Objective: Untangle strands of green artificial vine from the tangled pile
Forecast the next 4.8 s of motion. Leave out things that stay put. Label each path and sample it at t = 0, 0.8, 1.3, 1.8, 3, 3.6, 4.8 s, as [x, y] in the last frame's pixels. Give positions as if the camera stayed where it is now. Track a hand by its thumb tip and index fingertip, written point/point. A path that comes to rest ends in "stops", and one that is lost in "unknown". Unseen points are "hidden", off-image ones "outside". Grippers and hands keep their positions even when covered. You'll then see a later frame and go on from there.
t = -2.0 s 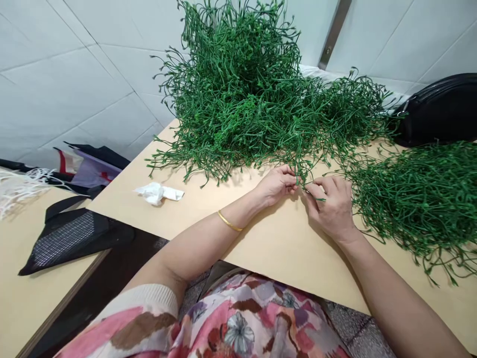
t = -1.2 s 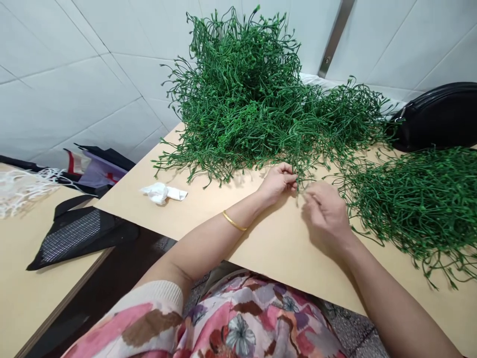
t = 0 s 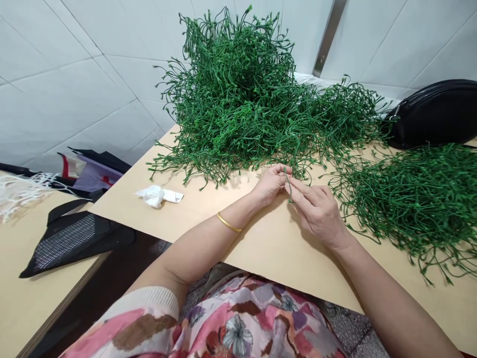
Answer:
green artificial vine strand: [289, 187] [289, 199] hidden hidden hidden hidden hidden
green artificial vine strand: hidden hidden [298, 180] [294, 183] [305, 178] [310, 185] [302, 186]
left hand: [295, 182]/[289, 172] [294, 176]/[290, 168] [296, 177]/[290, 173] [297, 178]/[292, 178] [301, 178]/[296, 178] [312, 191]/[306, 189] [302, 185]/[299, 184]
right hand: [296, 204]/[286, 186] [299, 207]/[296, 212] [422, 182]/[444, 185] [298, 194]/[292, 189] [324, 186]/[319, 178] [323, 182]/[324, 162] [308, 192]/[299, 185]

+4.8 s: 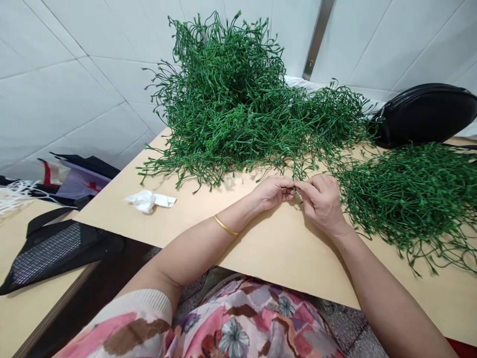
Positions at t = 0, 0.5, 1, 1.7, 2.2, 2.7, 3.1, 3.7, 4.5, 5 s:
left hand: [295, 185]/[293, 185] [297, 185]/[292, 186] [292, 175]/[286, 177] [296, 181]/[290, 179] [297, 182]/[291, 180] [294, 187]/[287, 185] [298, 181]/[291, 181] [301, 185]/[294, 186] [295, 182]/[293, 180] [297, 181]/[291, 181]
right hand: [302, 192]/[292, 185] [299, 190]/[301, 192] [334, 178]/[328, 178] [298, 187]/[295, 186] [298, 188]/[295, 189] [296, 193]/[293, 195] [294, 193]/[294, 194] [301, 193]/[298, 193] [412, 176]/[423, 177] [321, 187]/[314, 179]

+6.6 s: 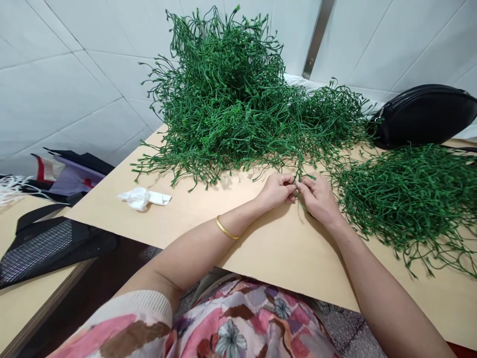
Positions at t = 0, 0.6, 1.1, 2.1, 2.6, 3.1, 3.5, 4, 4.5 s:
green artificial vine strand: hidden hidden hidden [304, 178] [307, 176] [305, 177] [296, 189] [299, 184] [299, 185]
left hand: [295, 190]/[292, 191] [296, 182]/[291, 184] [302, 184]/[293, 190] [299, 179]/[296, 176] [306, 185]/[306, 188] [300, 182]/[297, 178] [294, 174]/[293, 178] [295, 179]/[290, 180] [294, 181]/[288, 184]
right hand: [299, 184]/[300, 193] [348, 174]/[343, 185] [299, 189]/[293, 188] [411, 175]/[416, 166] [312, 175]/[310, 188] [313, 177]/[311, 184] [303, 184]/[301, 193] [310, 181]/[307, 186] [320, 176]/[315, 181]

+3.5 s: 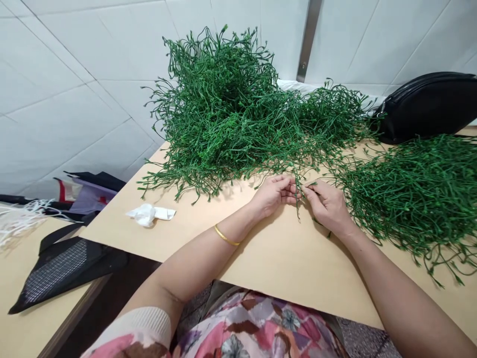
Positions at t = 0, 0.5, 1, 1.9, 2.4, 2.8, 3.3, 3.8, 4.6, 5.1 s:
green artificial vine strand: [298, 195] [301, 190] [301, 191] [293, 186] [285, 192] [294, 191] [294, 184] [297, 187] [296, 189] [299, 197]
left hand: [295, 179]/[294, 184] [297, 184]/[292, 186] [295, 187]/[290, 190] [292, 186]/[283, 182] [293, 184]/[286, 187] [298, 190]/[290, 190] [296, 182]/[296, 180] [297, 185]/[299, 187] [299, 186]/[300, 188] [303, 185]/[299, 191]
right hand: [305, 190]/[304, 198] [312, 186]/[310, 191] [322, 180]/[318, 185] [311, 190]/[306, 181] [297, 205]/[284, 192] [300, 195]/[297, 188] [304, 191]/[300, 185] [302, 194]/[298, 184] [303, 199]/[299, 198] [302, 197]/[301, 191]

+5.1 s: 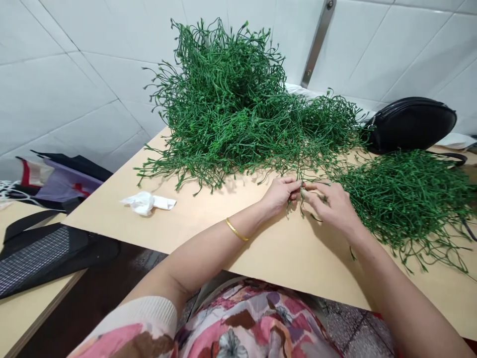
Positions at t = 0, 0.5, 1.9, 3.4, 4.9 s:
right hand: [304, 194]/[302, 189] [309, 193]/[304, 194] [310, 195]/[306, 196] [320, 183]/[312, 187] [301, 185]/[293, 183]

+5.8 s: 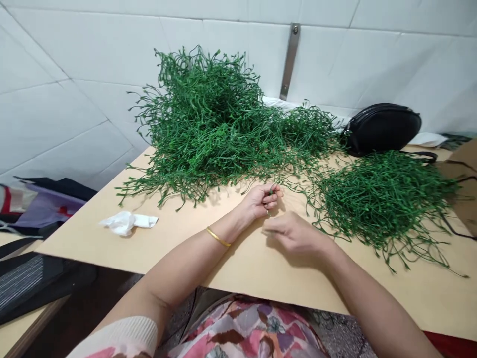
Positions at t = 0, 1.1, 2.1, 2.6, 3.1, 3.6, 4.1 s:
green artificial vine strand: [271, 194] [276, 195] [282, 197] [283, 194] [279, 199] stops
left hand: [279, 189]/[279, 191] [277, 190]/[276, 188] [282, 196]/[279, 196] [282, 195]/[278, 198] [274, 196]/[266, 194] [280, 194]/[270, 194] [277, 201]/[277, 199]
right hand: [279, 228]/[281, 238] [278, 195]/[275, 187] [283, 195]/[280, 192] [287, 192]/[285, 190] [294, 187]/[286, 185] [286, 194]/[279, 192] [284, 197]/[282, 201]

